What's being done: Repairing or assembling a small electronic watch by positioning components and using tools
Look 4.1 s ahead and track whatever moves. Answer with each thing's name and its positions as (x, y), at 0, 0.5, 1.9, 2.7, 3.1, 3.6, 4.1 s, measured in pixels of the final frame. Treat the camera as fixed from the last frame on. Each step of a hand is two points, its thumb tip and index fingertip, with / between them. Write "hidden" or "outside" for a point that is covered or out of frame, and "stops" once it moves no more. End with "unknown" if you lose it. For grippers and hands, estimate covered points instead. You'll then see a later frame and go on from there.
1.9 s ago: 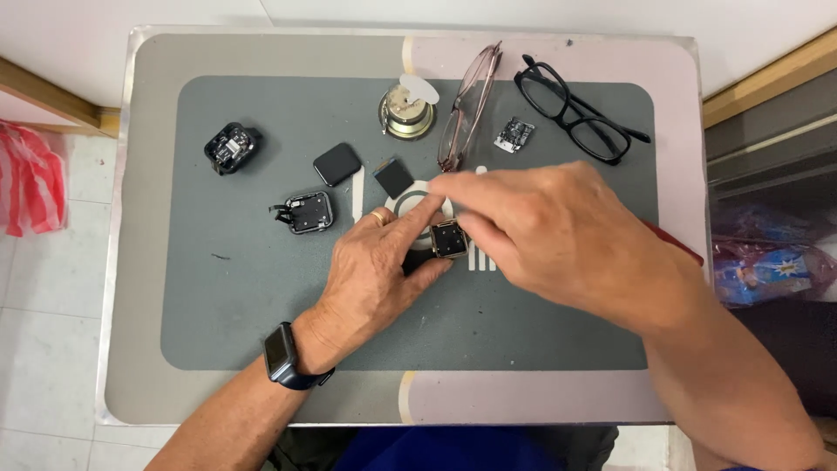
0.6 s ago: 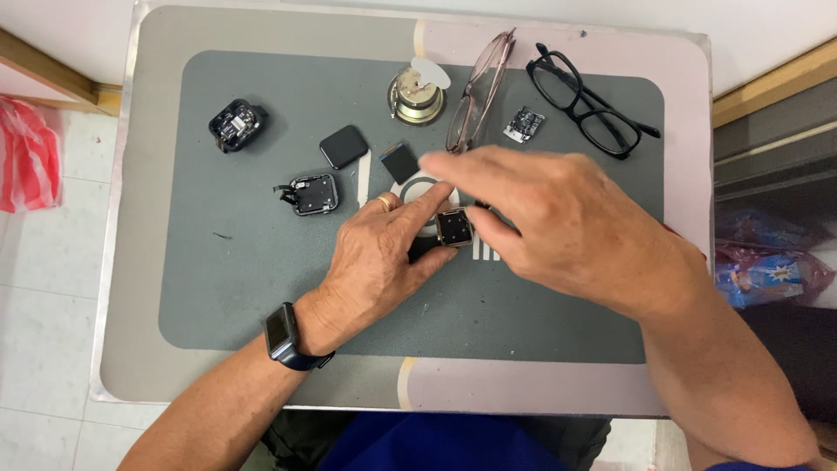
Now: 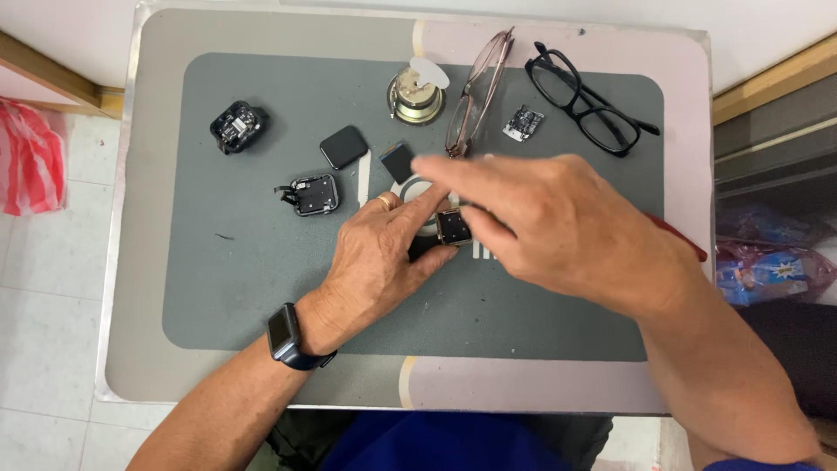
right hand: (473, 203)/(421, 161) (451, 193)/(440, 156) (477, 207)/(424, 168) (464, 189)/(478, 176) (473, 188)/(456, 191) (451, 187)/(509, 200) (464, 184)/(515, 210)

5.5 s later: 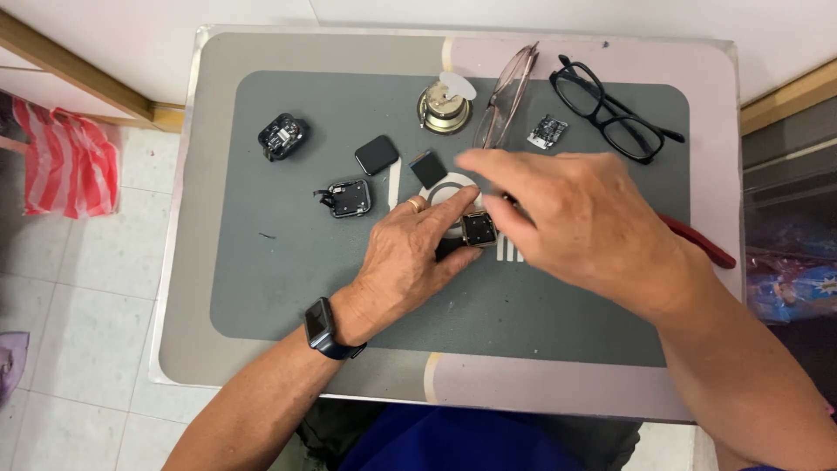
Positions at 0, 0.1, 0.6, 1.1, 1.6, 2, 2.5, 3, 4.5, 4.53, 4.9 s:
left hand: (475, 250)/(470, 192) (475, 249)/(470, 199) (474, 249)/(473, 194) (473, 251)/(473, 191) (475, 250)/(472, 192) (473, 249)/(470, 195) (474, 250)/(470, 192) (475, 249)/(464, 214) (472, 252)/(470, 195) stops
right hand: (494, 194)/(464, 160) (509, 213)/(445, 176) (492, 201)/(454, 182) (492, 182)/(513, 199) (515, 202)/(463, 177) (487, 202)/(455, 180) (490, 190)/(487, 180) (505, 208)/(448, 196) (517, 203)/(510, 189) (512, 201)/(519, 193) (519, 207)/(476, 174)

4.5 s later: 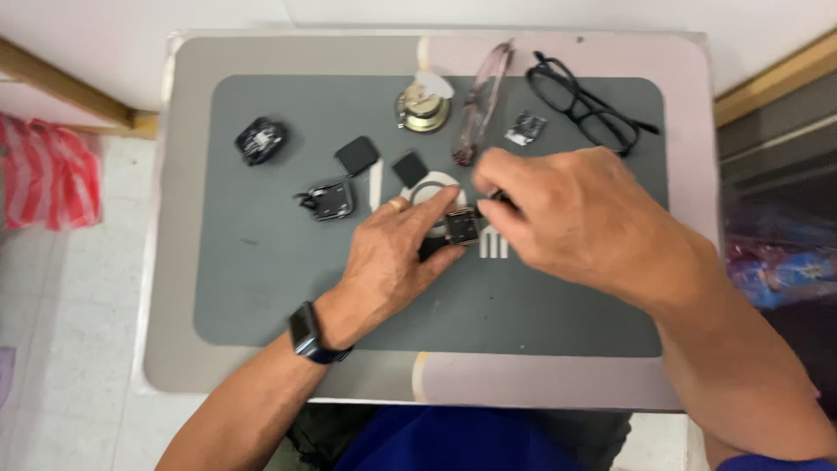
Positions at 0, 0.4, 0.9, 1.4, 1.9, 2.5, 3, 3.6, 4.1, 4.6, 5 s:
small black and yellow screwdriver: (501, 198) (488, 199) (479, 203) hidden hidden hidden hidden hidden (488, 201) hidden hidden
left hand: (458, 249)/(452, 191) (459, 246)/(451, 188) (461, 244)/(454, 190) (460, 248)/(453, 194) (459, 247)/(454, 191) (460, 244)/(449, 205) (457, 250)/(456, 189) (459, 249)/(458, 186) (461, 246)/(455, 191) (457, 245)/(448, 210) (458, 246)/(451, 192)
right hand: (491, 197)/(498, 188) (498, 203)/(453, 171) (462, 220)/(426, 154) (456, 188)/(460, 185) (470, 176)/(435, 155) (484, 201)/(420, 179) (458, 193)/(427, 170) (479, 186)/(428, 168) (502, 200)/(456, 182) (477, 204)/(416, 180) (466, 195)/(424, 173)

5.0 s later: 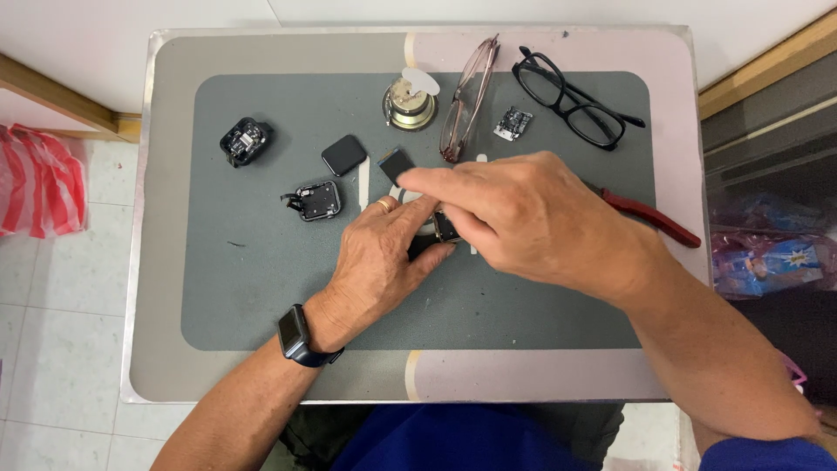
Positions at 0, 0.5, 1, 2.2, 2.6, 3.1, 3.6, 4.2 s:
right hand: (452, 194)/(410, 174) (444, 189)/(443, 180) (466, 176)/(431, 157) (471, 203)/(406, 163) (471, 203)/(413, 166) (493, 195)/(448, 189) (467, 197)/(417, 153) (450, 181)/(448, 167)

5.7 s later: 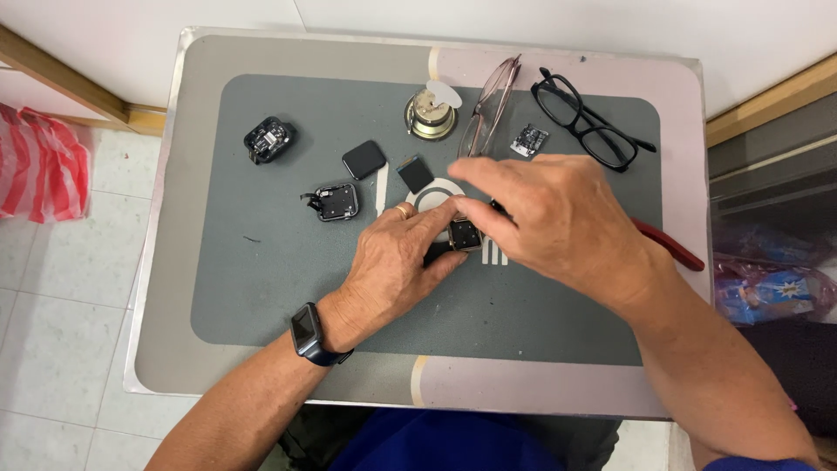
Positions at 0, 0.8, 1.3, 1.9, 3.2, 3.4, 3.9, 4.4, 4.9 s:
right hand: (455, 203)/(456, 169) (480, 198)/(447, 174) (471, 206)/(448, 180) (495, 223)/(438, 196) (468, 202)/(470, 179) (482, 214)/(448, 195) (465, 197)/(472, 184) (464, 202)/(513, 211) (481, 199)/(446, 168)

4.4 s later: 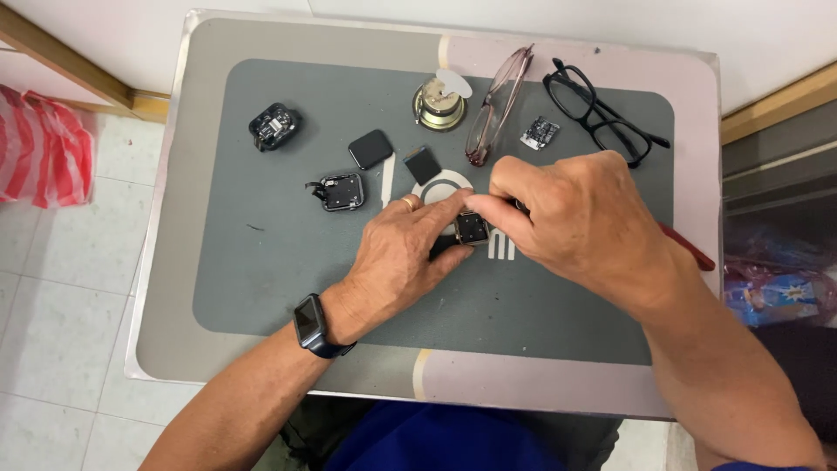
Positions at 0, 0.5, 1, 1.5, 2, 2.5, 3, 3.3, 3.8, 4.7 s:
left hand: (466, 249)/(465, 192) (469, 249)/(466, 194) (468, 249)/(465, 205) (465, 251)/(466, 199) (467, 250)/(467, 195) (467, 250)/(458, 222) (466, 249)/(466, 198) (465, 249)/(466, 199) (461, 250)/(468, 194) (467, 248)/(466, 191)
right hand: (473, 195)/(523, 206) (491, 192)/(456, 159) (497, 221)/(442, 177) (470, 196)/(479, 170) (499, 210)/(449, 171) (487, 214)/(445, 191) (472, 197)/(478, 173) (471, 202)/(475, 174) (504, 212)/(460, 174) (486, 197)/(459, 176)

